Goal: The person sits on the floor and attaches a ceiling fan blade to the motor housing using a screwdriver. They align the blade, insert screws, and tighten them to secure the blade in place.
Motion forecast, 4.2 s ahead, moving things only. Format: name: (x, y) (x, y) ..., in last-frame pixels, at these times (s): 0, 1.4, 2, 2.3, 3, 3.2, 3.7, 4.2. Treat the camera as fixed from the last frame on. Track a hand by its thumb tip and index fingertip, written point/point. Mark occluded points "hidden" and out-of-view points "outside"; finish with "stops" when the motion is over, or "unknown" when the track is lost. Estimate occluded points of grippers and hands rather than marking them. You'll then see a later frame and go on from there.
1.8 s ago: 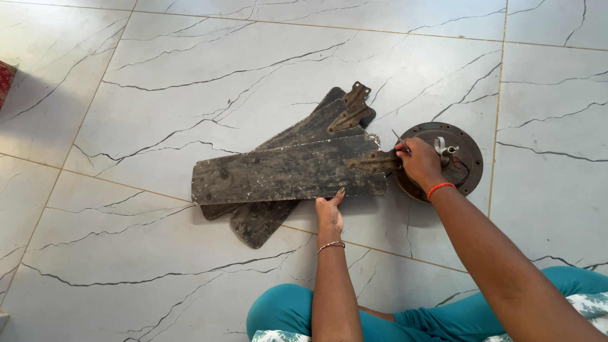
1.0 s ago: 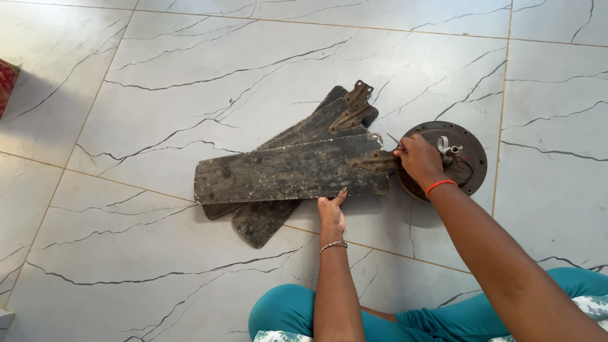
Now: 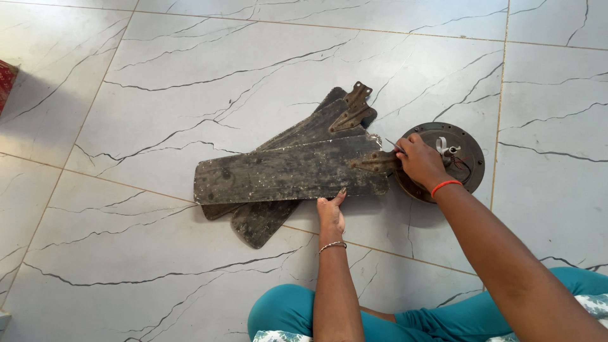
small thin screwdriver: (395, 145) (423, 148) (410, 147) (409, 148) (410, 148) (411, 147) (398, 147) (398, 145)
right hand: (397, 153)/(399, 149) (431, 152)/(422, 147) (416, 147)/(414, 144) (413, 149)/(412, 144) (413, 146)/(421, 144) (414, 147)/(422, 145) (415, 147)/(407, 140) (418, 140)/(413, 135)

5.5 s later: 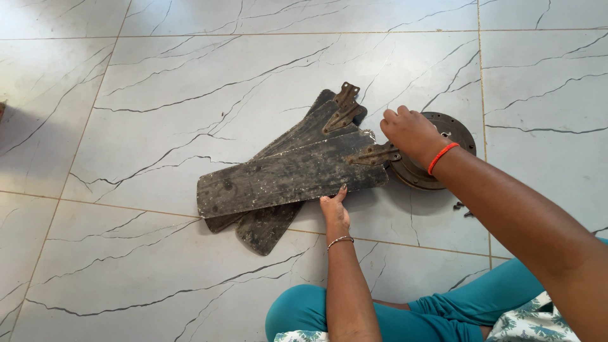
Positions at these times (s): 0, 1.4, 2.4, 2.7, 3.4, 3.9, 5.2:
right hand: (400, 133)/(395, 129) (415, 132)/(411, 131) (411, 131)/(404, 127) (409, 132)/(405, 128) (413, 132)/(408, 129) (410, 130)/(407, 128) (410, 132)/(410, 134)

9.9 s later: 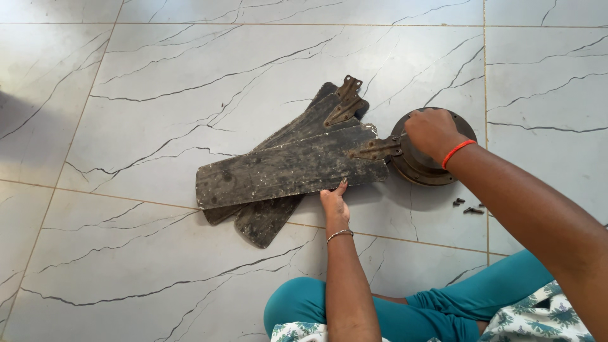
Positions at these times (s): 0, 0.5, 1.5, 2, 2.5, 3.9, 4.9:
right hand: (420, 131)/(420, 134) (421, 134)/(421, 135) (414, 136)/(413, 136) (418, 133)/(415, 133) (416, 134)/(414, 135) (403, 127)/(405, 132) (401, 130)/(402, 132)

